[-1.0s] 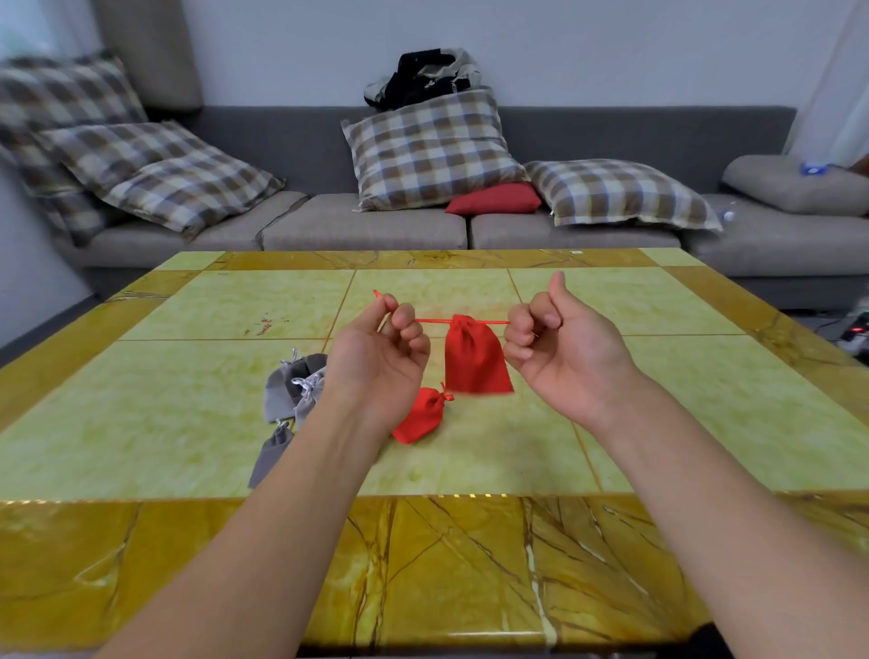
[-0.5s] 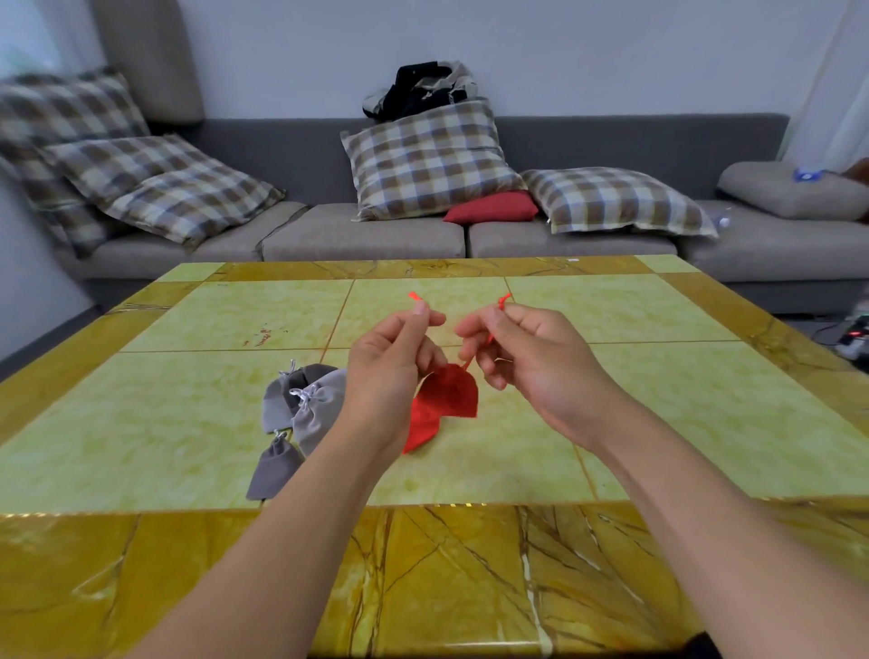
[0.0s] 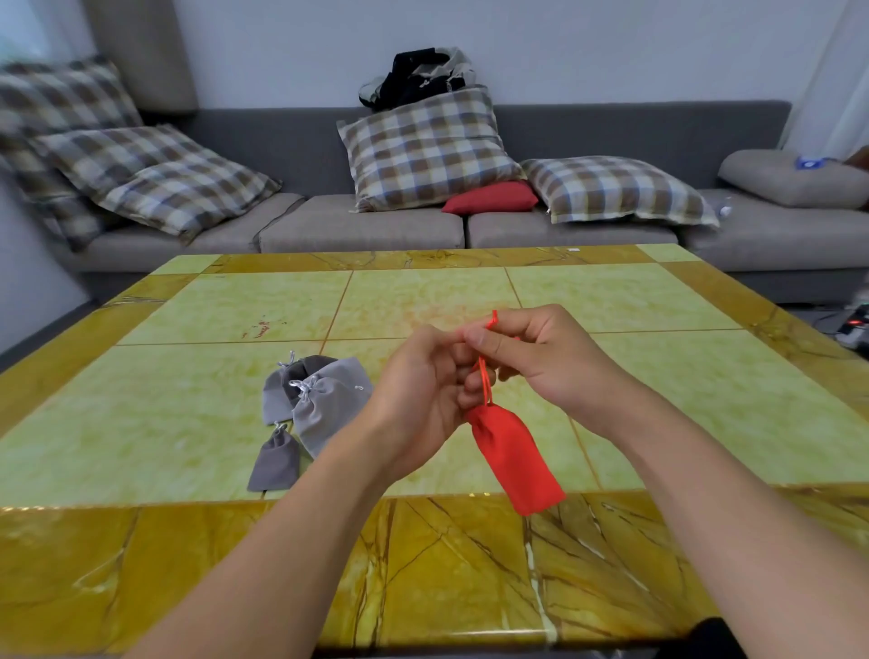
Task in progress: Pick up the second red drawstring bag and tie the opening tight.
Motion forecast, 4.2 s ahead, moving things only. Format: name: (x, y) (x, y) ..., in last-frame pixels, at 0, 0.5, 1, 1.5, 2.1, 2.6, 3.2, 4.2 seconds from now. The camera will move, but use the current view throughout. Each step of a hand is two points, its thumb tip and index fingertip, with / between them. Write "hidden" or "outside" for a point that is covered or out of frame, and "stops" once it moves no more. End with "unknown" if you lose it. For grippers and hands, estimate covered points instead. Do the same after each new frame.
red drawstring bag: (516, 459) (490, 417) (475, 423) (484, 420) (476, 363) (470, 419) (456, 400) (482, 420)
left hand: (465, 337)/(508, 340) (471, 349)/(494, 362) (462, 358)/(462, 339) (463, 341)/(477, 330) (403, 297)/(415, 299) (427, 348)/(436, 361) (458, 353)/(460, 382) (458, 367)/(470, 364)
right hand: (467, 331)/(454, 340) (485, 345)/(486, 344) (457, 387)/(475, 358) (473, 346)/(449, 344) (503, 308)/(491, 279) (473, 366)/(465, 367) (473, 353)/(506, 385) (470, 349)/(458, 355)

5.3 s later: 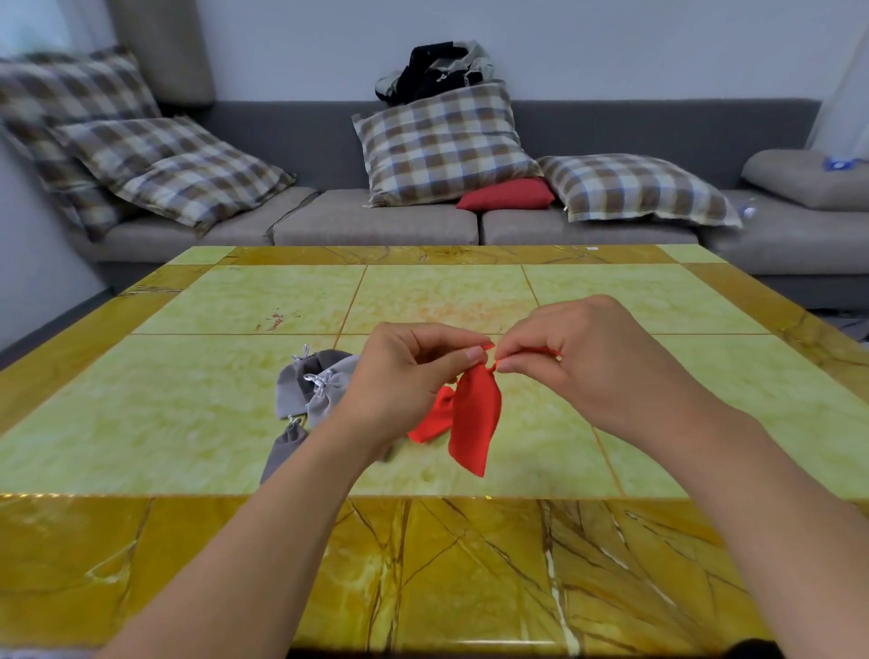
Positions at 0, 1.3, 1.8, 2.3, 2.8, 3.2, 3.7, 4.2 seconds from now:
red drawstring bag: (475, 419) (496, 409) (511, 412) (515, 420) (528, 430) (502, 417) (493, 397) (463, 428)
left hand: (477, 355)/(484, 344) (480, 347)/(485, 341) (482, 353)/(487, 341) (492, 363)/(501, 362) (497, 382)/(505, 373) (483, 359)/(483, 364) (469, 338)/(469, 346) (435, 384)/(439, 375)
right hand: (495, 362)/(490, 362) (482, 360)/(482, 359) (493, 350)/(489, 366) (490, 344)/(475, 369) (494, 362)/(496, 376) (493, 346)/(496, 361) (511, 332)/(509, 351) (482, 371)/(476, 385)

